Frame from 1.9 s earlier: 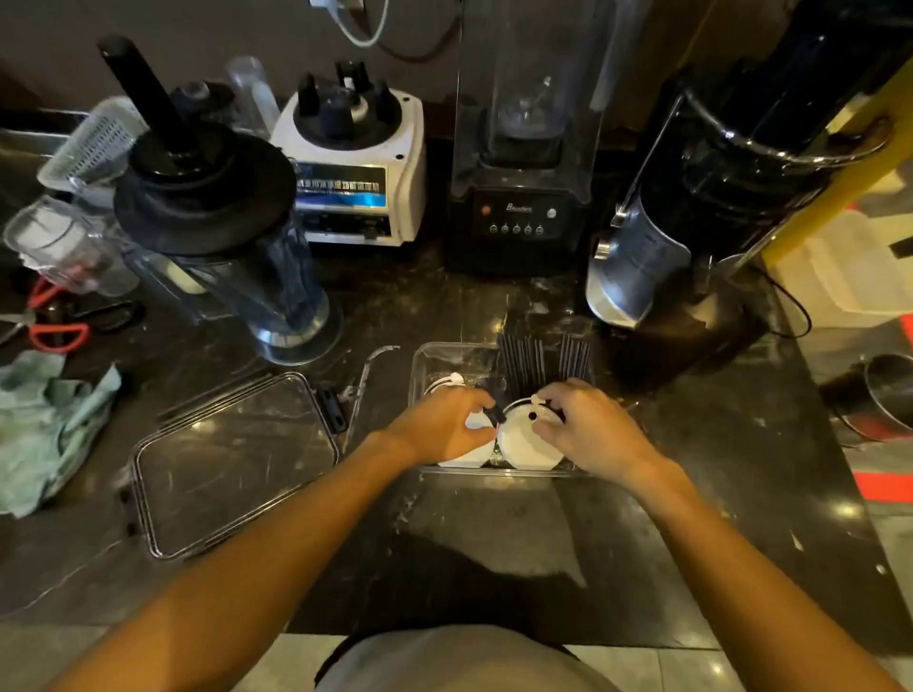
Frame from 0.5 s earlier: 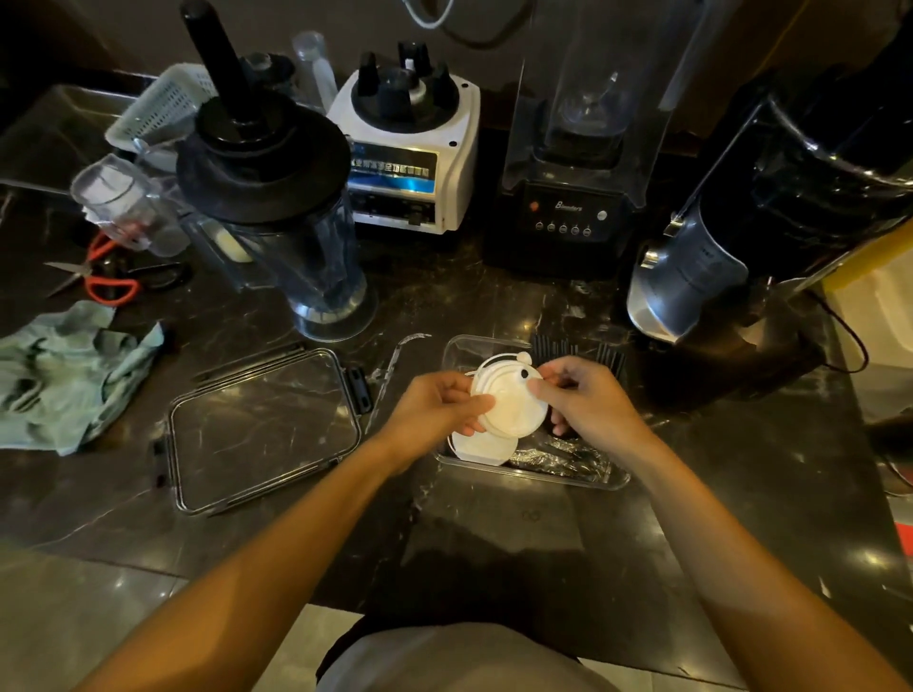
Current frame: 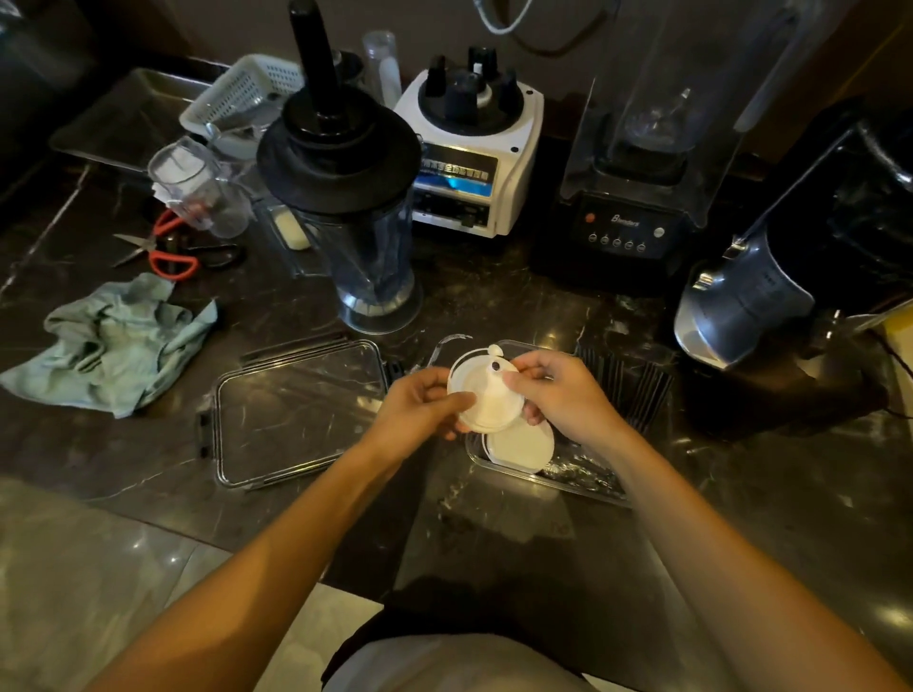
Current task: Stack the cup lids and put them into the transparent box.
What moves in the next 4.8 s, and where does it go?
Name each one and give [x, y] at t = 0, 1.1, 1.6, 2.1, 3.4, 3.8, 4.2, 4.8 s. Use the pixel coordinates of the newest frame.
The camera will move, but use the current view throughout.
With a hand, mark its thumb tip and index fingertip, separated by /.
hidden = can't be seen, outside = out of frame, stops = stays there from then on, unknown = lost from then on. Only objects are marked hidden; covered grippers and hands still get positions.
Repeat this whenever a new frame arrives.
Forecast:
white cup lid stack: [486, 391] [466, 385] [479, 386] [485, 402] [478, 416] [474, 409] [477, 404] [456, 376]
white cup lid: [519, 442] [536, 421] [511, 390] [490, 405] [480, 419] [476, 411] [478, 406] hidden
left hand: [465, 399]/[464, 387] [454, 394]/[449, 379] [479, 408]/[482, 380] [477, 393]/[490, 385] [479, 414]/[487, 396] [480, 413]/[484, 387] [476, 404]/[483, 390] [450, 389]/[449, 372]
right hand: [503, 376]/[503, 372] [551, 412]/[551, 408] [537, 386]/[526, 389] [515, 395]/[509, 386] [502, 401]/[499, 390] [500, 398]/[497, 385] [504, 389]/[501, 389] [530, 407]/[538, 398]

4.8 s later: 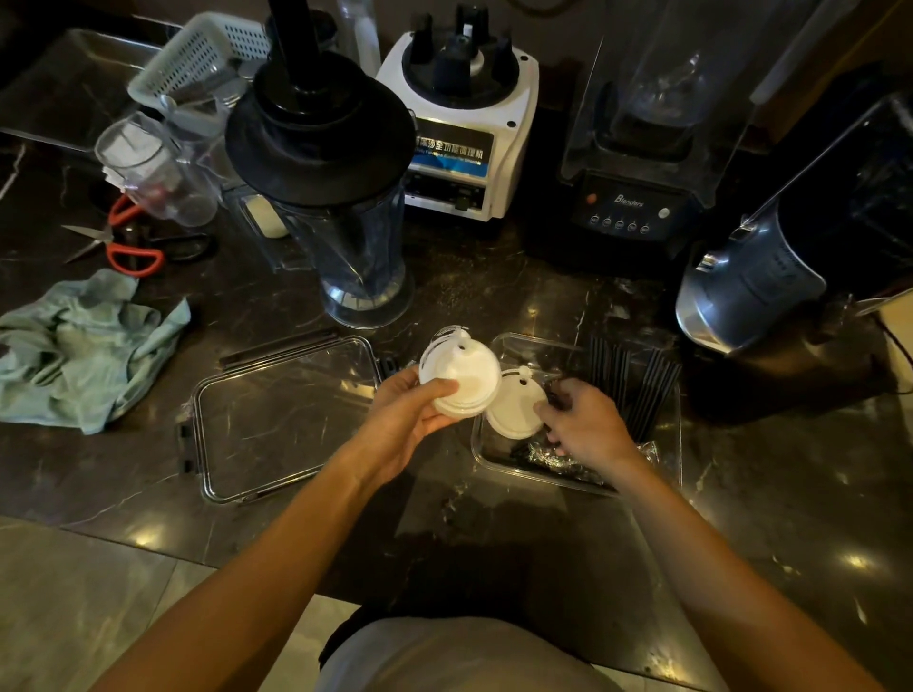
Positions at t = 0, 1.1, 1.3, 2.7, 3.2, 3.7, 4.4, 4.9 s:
white cup lid stack: [459, 375] [444, 381] [424, 383] [348, 426] [323, 372] [337, 384] [371, 387] [384, 389]
white cup lid: [516, 405] [540, 339] [462, 369] [325, 429] [301, 369] [321, 381] [358, 385] hidden
left hand: [455, 390]/[451, 371] [440, 396]/[441, 374] [423, 397]/[429, 369] [309, 408]/[340, 404] [286, 352]/[302, 361] [309, 383]/[308, 385] [349, 390]/[344, 400] [363, 386]/[347, 386]
right hand: [537, 403]/[543, 392] [568, 332]/[570, 324] [488, 349]/[486, 341] [349, 399]/[357, 400] [342, 354]/[339, 349] [353, 372]/[355, 370] [390, 374]/[395, 388] [420, 371]/[424, 375]

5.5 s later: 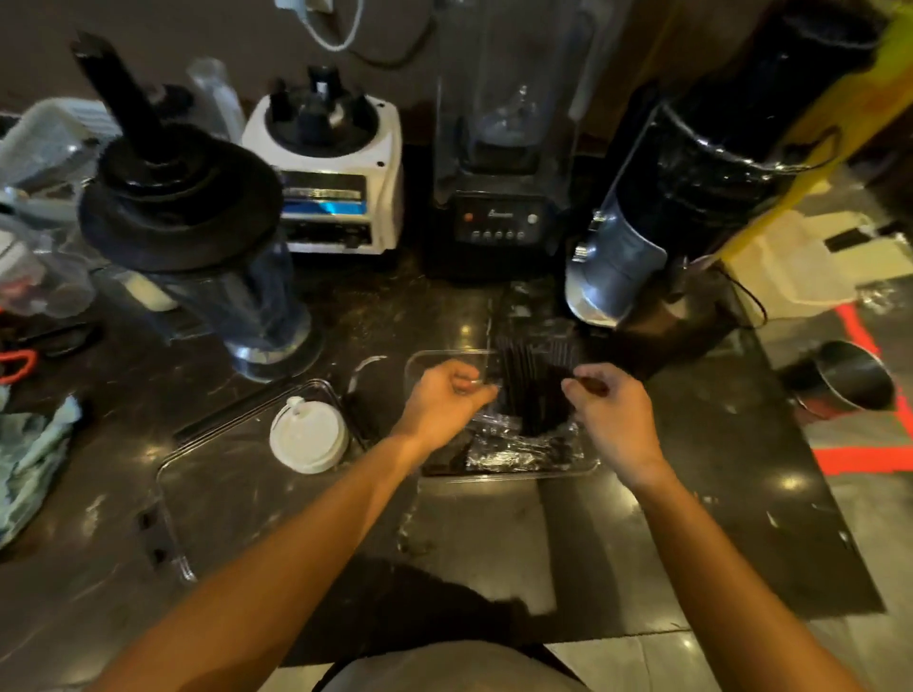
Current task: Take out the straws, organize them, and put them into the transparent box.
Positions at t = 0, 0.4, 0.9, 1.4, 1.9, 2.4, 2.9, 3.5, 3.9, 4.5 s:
thick bundle of black straws: [535, 382] [541, 383] [540, 381] [530, 389] [485, 372] [441, 368] [411, 389] [227, 489] [229, 487] [204, 498]
left hand: [494, 387]/[480, 375] [524, 394]/[498, 380] [549, 395]/[541, 379] [554, 370]/[553, 379] [494, 329]/[502, 334] [424, 306]/[432, 311] [382, 362]/[357, 348] [186, 445]/[169, 454] [239, 482]/[234, 506] [211, 485]/[210, 490]
right hand: [563, 379]/[568, 372] [580, 397]/[587, 386] [563, 399]/[561, 390] [541, 427]/[530, 416] [505, 418]/[510, 406] [439, 399]/[450, 403] [431, 421]/[444, 422] [255, 527]/[269, 524] [249, 532]/[258, 531] [206, 541]/[226, 531]

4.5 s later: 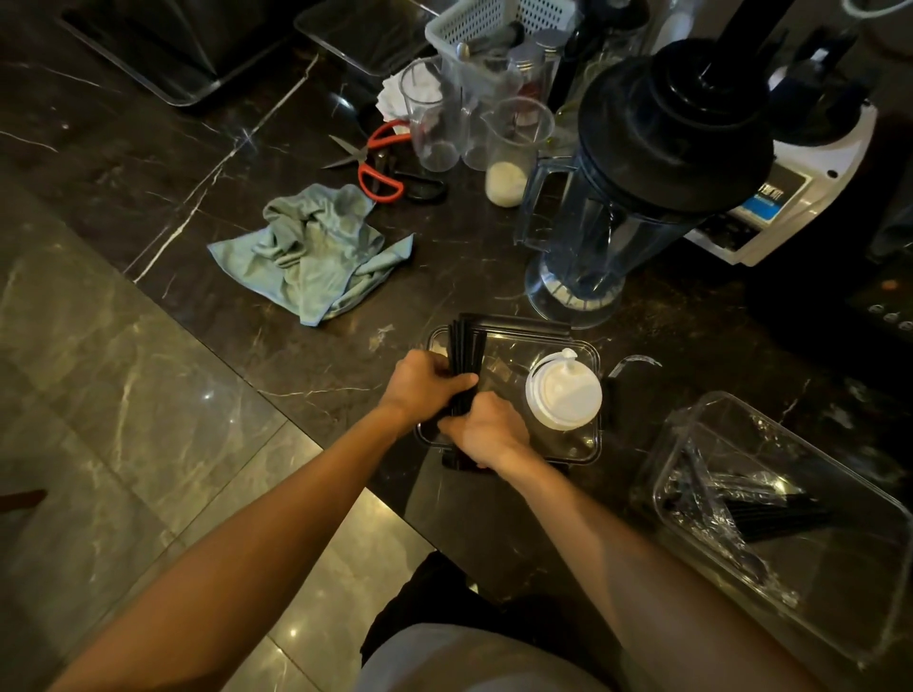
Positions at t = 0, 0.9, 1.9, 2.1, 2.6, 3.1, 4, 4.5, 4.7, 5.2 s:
thin bundle of black straws: [770, 515] [770, 515] [770, 515] [762, 511] [741, 501] [725, 487] [729, 488] [726, 475] [731, 466] [715, 464]
left hand: [470, 376]/[462, 377] [474, 378]/[468, 390] [534, 359]/[526, 352] [679, 398]/[672, 390] [776, 519]/[777, 509] [749, 522]/[755, 484] [758, 504]/[757, 481] [778, 496]/[777, 474] [803, 492]/[804, 476] [785, 490]/[778, 485]
right hand: [444, 416]/[456, 417] [456, 424]/[491, 407] [567, 415]/[562, 422] [770, 464]/[751, 454] [811, 532]/[802, 526] [805, 507]/[781, 497] [807, 523]/[812, 511] [760, 580]/[759, 553] [748, 561]/[762, 553] [767, 563]/[763, 570]

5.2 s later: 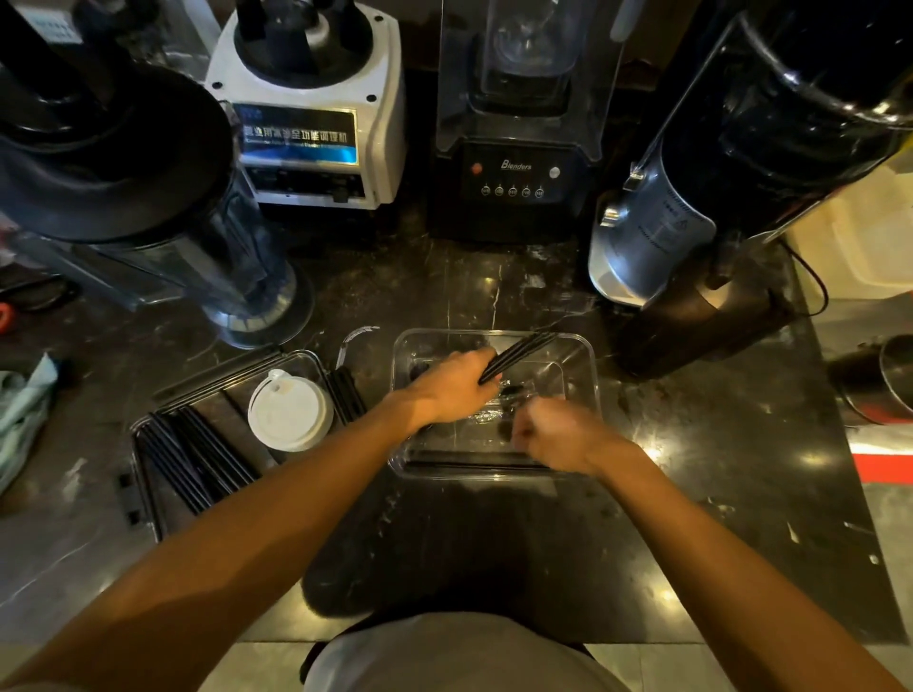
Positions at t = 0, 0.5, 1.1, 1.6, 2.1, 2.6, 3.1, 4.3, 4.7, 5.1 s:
thick bundle of black straws: [195, 459] [195, 459] [195, 459] [195, 459] [195, 459] [195, 459] [195, 459] [208, 477] [204, 481] [201, 482]
thin bundle of black straws: [482, 375] [471, 382] [437, 384] [440, 413] [266, 468] [142, 507] [173, 469] [196, 475] [183, 485] hidden
single black straw: [471, 465] [487, 466] [551, 380] [470, 376] hidden hidden hidden hidden hidden hidden
left hand: [500, 378]/[500, 375] [496, 378]/[498, 380] [464, 348]/[474, 346] [450, 363]/[461, 351] [291, 394]/[295, 385] [166, 460]/[191, 476] [159, 506]/[141, 506] [196, 503]/[193, 492] [185, 492]/[185, 482] [177, 485]/[156, 473]
right hand: [521, 443]/[519, 451] [517, 462]/[511, 472] [594, 403]/[589, 413] [497, 410]/[486, 416] [302, 498]/[314, 477] [194, 523]/[191, 530] [221, 482]/[243, 465] [254, 496]/[285, 467] [227, 496]/[258, 489] [232, 501]/[264, 495]

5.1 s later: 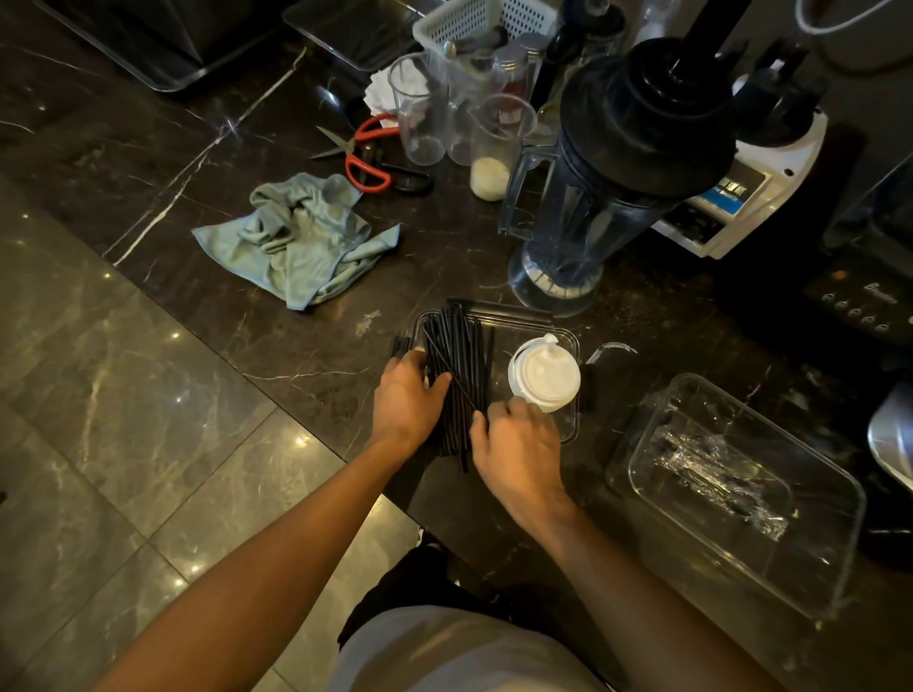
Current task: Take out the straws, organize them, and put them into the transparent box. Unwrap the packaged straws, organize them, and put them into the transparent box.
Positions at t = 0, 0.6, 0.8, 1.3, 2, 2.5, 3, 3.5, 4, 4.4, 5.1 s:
plastic-wrapped straw: [718, 472] [718, 472] [718, 472] [718, 472] [713, 456] [718, 446] [739, 451] [740, 453] [730, 460] [705, 430] [726, 437]
plastic-wrapped straw: hidden hidden hidden hidden [733, 488] [781, 482] [803, 470] [780, 491] [749, 471] [716, 437] [738, 444]
plastic-wrapped straw: hidden hidden hidden hidden hidden hidden [784, 491] [768, 491] [753, 491] [742, 492] [823, 475]
left hand: [445, 373]/[429, 355] [439, 363]/[422, 349] [458, 350]/[441, 337] [711, 436]/[705, 433] [668, 463]/[692, 434] [732, 447]/[730, 439] [768, 441]/[762, 443] [768, 446]/[768, 450] [755, 460]/[746, 445] [720, 429]/[716, 424] [758, 442]/[730, 448]
right hand: [484, 414]/[497, 424] [489, 421]/[491, 425] [544, 420]/[540, 425] [757, 503]/[747, 491] [752, 518]/[752, 501] [784, 511]/[780, 515] [834, 485]/[825, 464] [797, 476]/[817, 437] [768, 459]/[760, 459] [727, 522]/[731, 502] [816, 483]/[808, 484]

